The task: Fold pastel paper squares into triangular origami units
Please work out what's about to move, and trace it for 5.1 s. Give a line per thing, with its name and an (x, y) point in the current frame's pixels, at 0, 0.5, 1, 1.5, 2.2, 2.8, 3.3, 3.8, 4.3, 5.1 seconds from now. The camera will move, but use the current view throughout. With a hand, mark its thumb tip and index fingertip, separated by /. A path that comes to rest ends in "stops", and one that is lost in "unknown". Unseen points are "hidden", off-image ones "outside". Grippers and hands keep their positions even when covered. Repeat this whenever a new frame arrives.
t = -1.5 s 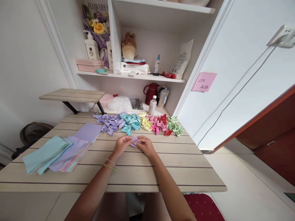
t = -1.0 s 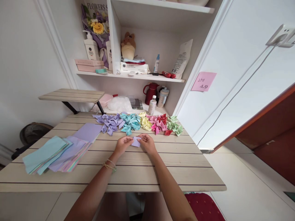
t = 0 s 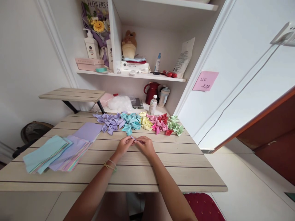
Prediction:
purple paper square: (134, 139) (134, 139) (136, 142) (136, 140) (136, 143) (133, 145) (129, 144) (133, 140) (133, 138) hidden
left hand: (134, 140)/(135, 140) (134, 140)/(135, 139) (135, 144)/(137, 141) (136, 143)/(136, 140) (135, 143)/(136, 144) (134, 139)/(134, 142) (127, 136)/(127, 138) (135, 140)/(133, 140) (129, 136)/(132, 134) unknown
right hand: (136, 143)/(134, 140) (137, 142)/(134, 140) (138, 143)/(135, 139) (139, 141)/(137, 140) (138, 143)/(136, 142) (136, 145)/(135, 145) (131, 145)/(132, 139) (136, 141)/(136, 139) (138, 141)/(136, 141) (129, 125)/(128, 123)

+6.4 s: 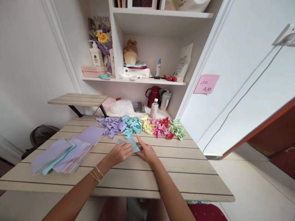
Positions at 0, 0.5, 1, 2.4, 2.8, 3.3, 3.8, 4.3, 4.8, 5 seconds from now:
light blue paper square: (130, 145) (139, 137) (135, 139) (133, 140) (134, 140) (135, 144) (133, 140) (135, 142) stops
left hand: (132, 153)/(134, 153) (133, 146)/(131, 136) (130, 142)/(130, 142) (131, 144)/(123, 134) (132, 144)/(131, 138) (133, 147)/(133, 139) (131, 145)/(132, 142) (132, 145)/(132, 146) stops
right hand: (137, 153)/(136, 137) (148, 142)/(144, 139) (142, 145)/(141, 143) (138, 145)/(137, 145) (138, 146)/(138, 145) (138, 149)/(137, 142) (138, 145)/(138, 145) (138, 147)/(139, 144) (140, 145)/(142, 148) (140, 145)/(141, 148)

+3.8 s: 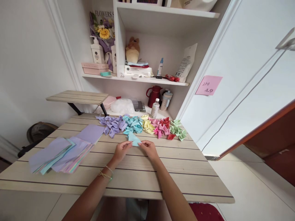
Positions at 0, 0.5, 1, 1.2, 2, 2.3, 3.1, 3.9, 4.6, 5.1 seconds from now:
light blue paper square: (134, 139) (136, 142) (137, 144) (137, 145) (137, 147) (138, 147) (137, 151) (137, 147) (135, 145) (133, 143)
left hand: (132, 145)/(133, 142) (133, 145)/(133, 145) (133, 146)/(133, 146) (134, 146)/(133, 147) (134, 147)/(134, 148) (134, 147)/(134, 147) (133, 144)/(135, 144) (134, 147)/(132, 145) (134, 148)/(132, 144) (133, 145)/(132, 141)

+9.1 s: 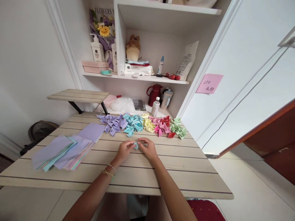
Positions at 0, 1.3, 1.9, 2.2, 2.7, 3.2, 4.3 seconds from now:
light blue paper square: (136, 145) (132, 146) (137, 141) (135, 143) (135, 143) (136, 137) hidden
left hand: (136, 146)/(137, 144) (133, 141)/(134, 141) (134, 141)/(134, 139) (137, 147)/(137, 144) (136, 145)/(134, 142) (131, 138)/(131, 137) (65, 157)/(64, 157)
right hand: (139, 144)/(138, 140) (134, 150)/(134, 147) (138, 143)/(137, 142) (138, 144)/(136, 144) (138, 145)/(140, 139) (140, 142)/(144, 131) (143, 142)/(145, 136)

